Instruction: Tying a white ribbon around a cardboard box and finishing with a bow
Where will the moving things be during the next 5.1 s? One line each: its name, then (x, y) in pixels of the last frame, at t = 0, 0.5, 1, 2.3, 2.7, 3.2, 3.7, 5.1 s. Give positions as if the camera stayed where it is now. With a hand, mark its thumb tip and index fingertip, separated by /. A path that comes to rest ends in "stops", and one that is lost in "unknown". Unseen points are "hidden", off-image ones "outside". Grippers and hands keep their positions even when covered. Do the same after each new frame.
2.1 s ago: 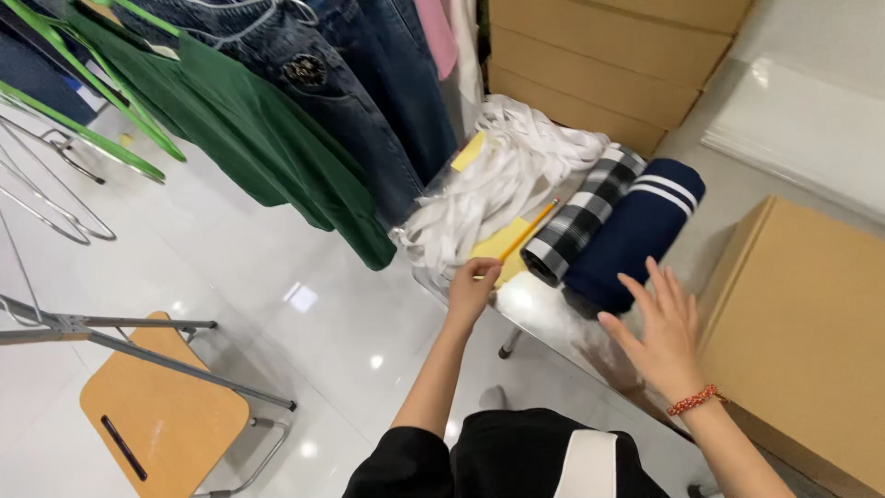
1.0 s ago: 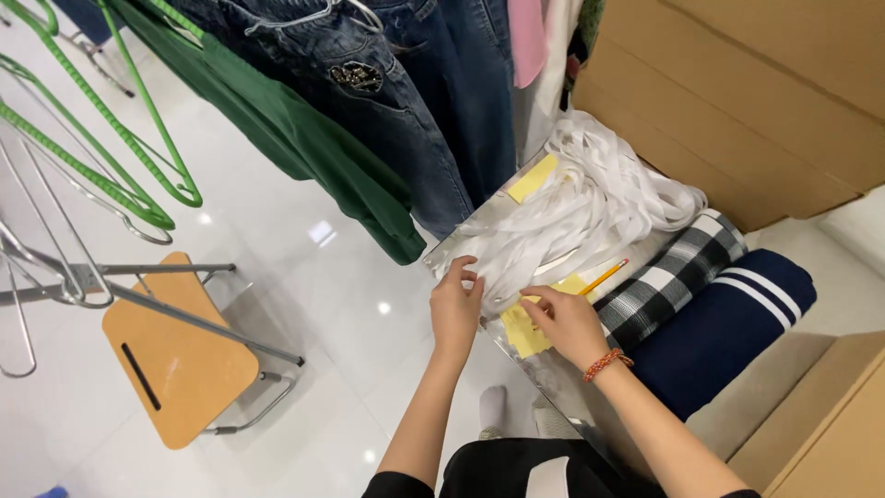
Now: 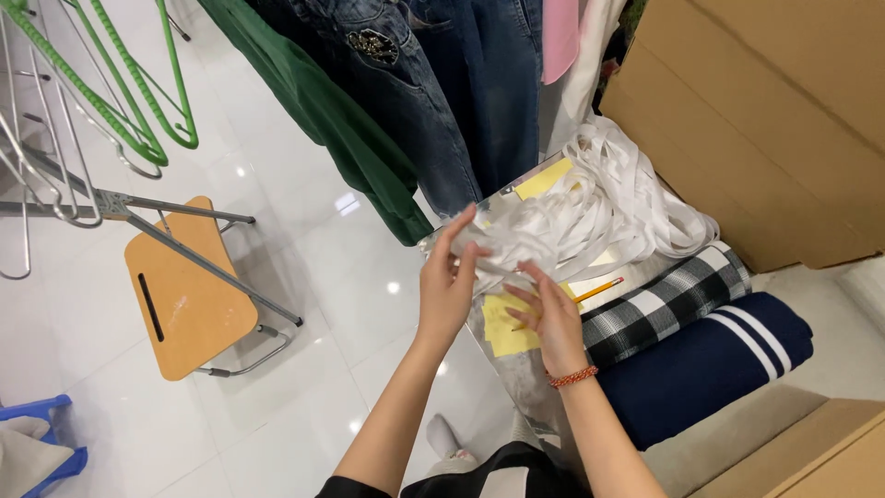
long white ribbon: (498, 252) (385, 265) (323, 293) outside outside outside outside outside
left hand: (469, 244)/(469, 210) (306, 289)/(295, 245) (21, 366)/(16, 329) outside outside outside outside outside
right hand: (545, 275)/(523, 263) (562, 269)/(567, 242) (568, 273)/(587, 231) outside outside outside outside outside

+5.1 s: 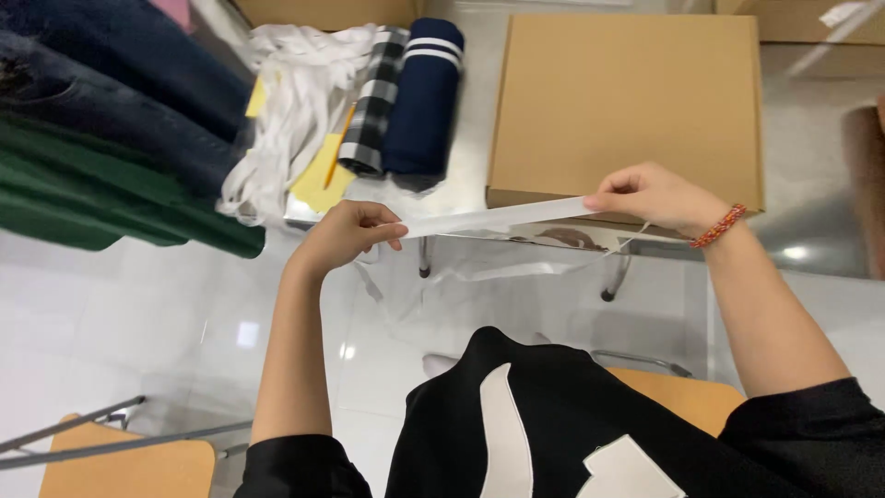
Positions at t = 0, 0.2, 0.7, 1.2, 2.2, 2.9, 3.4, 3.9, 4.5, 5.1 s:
flat cardboard box: (629, 108) (629, 108) (629, 108) (583, 84) (612, 67) outside outside stops
long white ribbon: (498, 217) (568, 195) (586, 121) (574, 109) (588, 46) (725, 95) (646, 114) (560, 95) (586, 105) (589, 106)
left hand: (402, 232)/(400, 241) (446, 199)/(444, 212) (461, 118)/(455, 128) (454, 98)/(448, 112) (442, 77)/(458, 96) (447, 71)/(454, 74) (481, 81)/(480, 83) (578, 74)/(596, 71) (605, 93)/(588, 131) (608, 93)/(593, 125)
right hand: (586, 204)/(602, 220) (681, 186)/(684, 201) (715, 122)/(721, 140) (699, 117)/(698, 135) (731, 81)/(721, 82) (777, 56)/(754, 67) (666, 107)/(648, 100) (568, 123)/(565, 126) (573, 131)/(576, 125) (599, 132)/(615, 117)

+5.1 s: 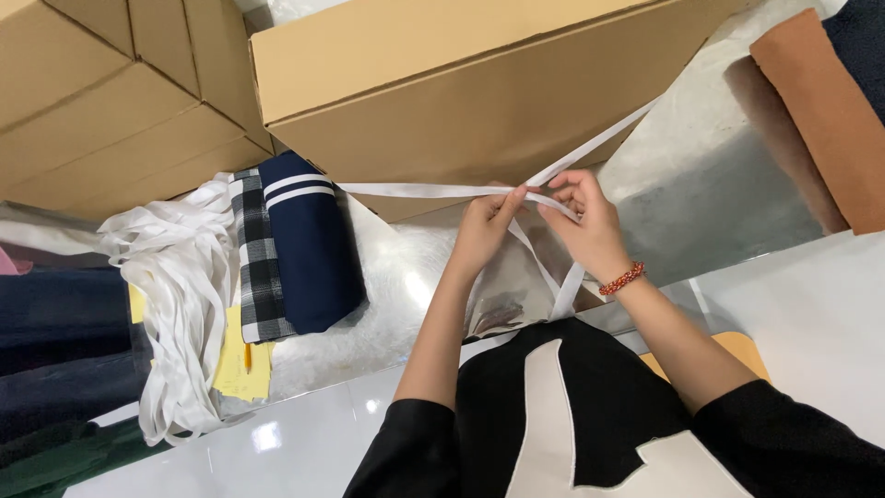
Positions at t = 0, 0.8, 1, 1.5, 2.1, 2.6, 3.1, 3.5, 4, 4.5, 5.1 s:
long white ribbon: (520, 191) (517, 214) (514, 214) (526, 188) (524, 160) (523, 173) (531, 174) (534, 179) (562, 187) (523, 178) (475, 164)
left hand: (535, 182)/(532, 215) (504, 251)/(519, 233) (509, 243)/(497, 233) (491, 226)/(538, 200) outside (468, 203)/(493, 209) (363, 191)/(373, 192) (394, 198)/(377, 216) (520, 125)/(503, 142) (449, 63)/(444, 85) (450, 40)/(442, 47)
right hand: (541, 208)/(551, 187) (525, 209)/(525, 217) (519, 210)/(521, 217) (535, 182)/(535, 187) (539, 169)/(536, 180) (532, 174)/(538, 178) (551, 169)/(559, 149) (561, 175)/(569, 164) (579, 192)/(574, 189) (509, 241)/(489, 249) (463, 221)/(449, 231)

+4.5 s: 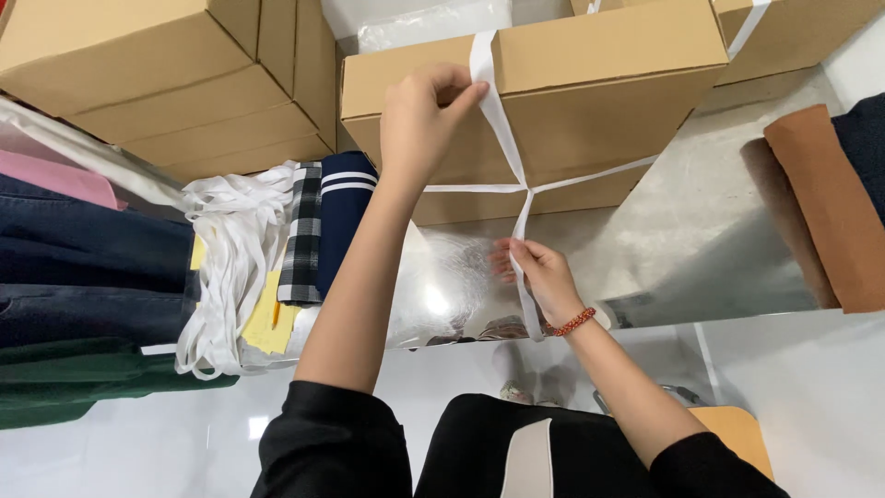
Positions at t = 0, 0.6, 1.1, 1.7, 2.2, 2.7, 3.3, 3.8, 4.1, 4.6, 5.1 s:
long white ribbon: (528, 188) (495, 175) (495, 169) (498, 167) (503, 170) (504, 175) (508, 181) (510, 176) (511, 177) (503, 176) (496, 149)
left hand: (481, 88)/(475, 103) (486, 73)/(479, 77) (482, 70)/(493, 34) (506, 116)/(497, 25) (514, 120)/(500, 39) (513, 120)/(498, 42) (510, 112)/(493, 57) (515, 109)/(486, 66) (515, 110)/(490, 59) (519, 115)/(495, 37) (491, 57)/(482, 35)
right hand: (512, 244)/(495, 248) (480, 226)/(467, 234) (497, 210)/(489, 218) (510, 225)/(497, 213) (527, 220)/(506, 234) (519, 208)/(515, 214) (513, 227)/(525, 230) (516, 210)/(520, 199) (536, 203)/(506, 217) (496, 227)/(496, 238) (506, 224)/(504, 230)

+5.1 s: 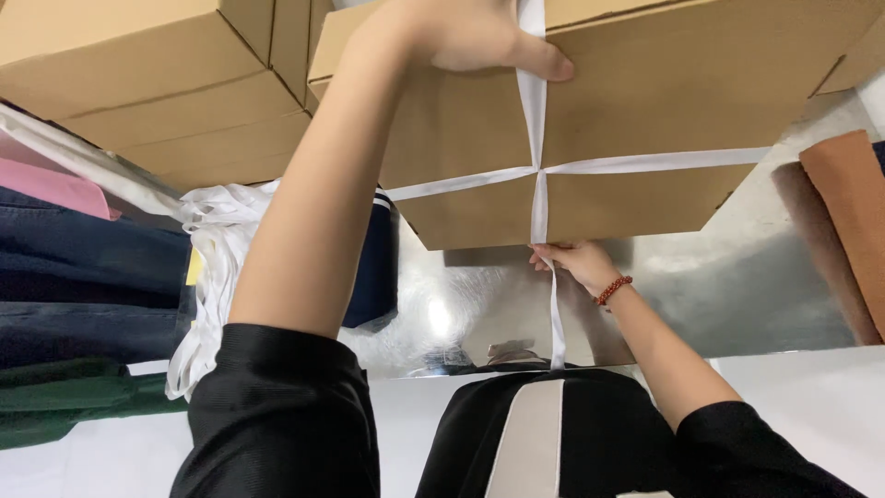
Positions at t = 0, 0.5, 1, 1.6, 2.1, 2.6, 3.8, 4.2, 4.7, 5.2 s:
flat cardboard box: (574, 118) (578, 117) (579, 179) (563, 244) (541, 256) (561, 222) (561, 211) stops
long white ribbon: (539, 170) (544, 156) (512, 216) (507, 221) (521, 197) (552, 200) (555, 195) (550, 191) stops
right hand: (536, 248)/(532, 253) (561, 219)/(565, 244) (572, 176)/(566, 188) (622, 78)/(575, 77) (610, 75)/(564, 81) (562, 220)/(551, 212) (583, 196)/(579, 186) (559, 127)/(553, 120) (532, 150)/(536, 159) (527, 160)/(530, 165)

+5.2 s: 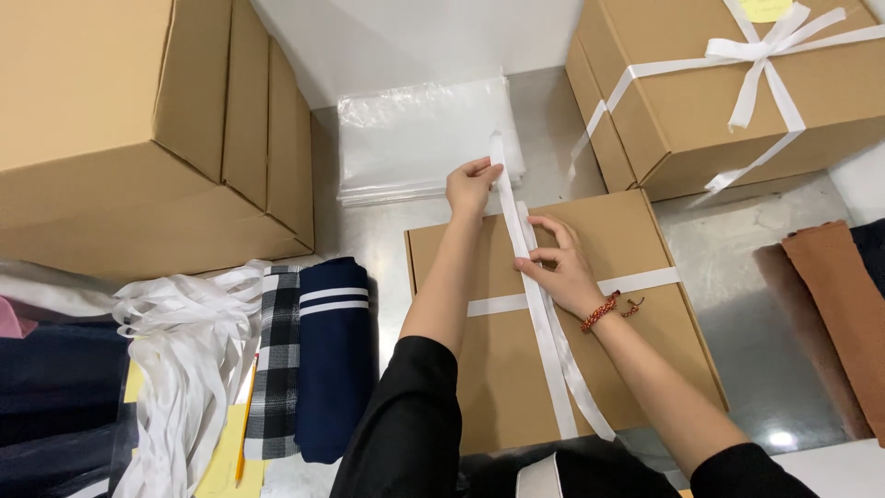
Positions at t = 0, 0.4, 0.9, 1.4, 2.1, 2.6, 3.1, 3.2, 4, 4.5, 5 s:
long white ribbon: (536, 293) (539, 299) (532, 298) (530, 301) (533, 307) (539, 308) (539, 304) (539, 305) (526, 316) (520, 308) (521, 307)
left hand: (500, 167)/(489, 161) (521, 263)/(504, 269) (528, 280)/(516, 282) (523, 279)/(512, 280) (522, 280)/(513, 281) (527, 278)/(514, 276) (525, 278)/(513, 274) (525, 276)/(512, 270) (514, 277)/(508, 261) (513, 278)/(504, 255) (506, 271)/(505, 261)
right hand: (515, 264)/(518, 267) (514, 259)/(517, 257) (548, 225)/(533, 203) (520, 211)/(517, 209) (533, 216)/(528, 218) (541, 288)/(541, 275) (563, 380)/(562, 374) (565, 382)/(563, 374) (608, 276)/(595, 284) (541, 251)/(542, 243) (535, 271)/(540, 268)

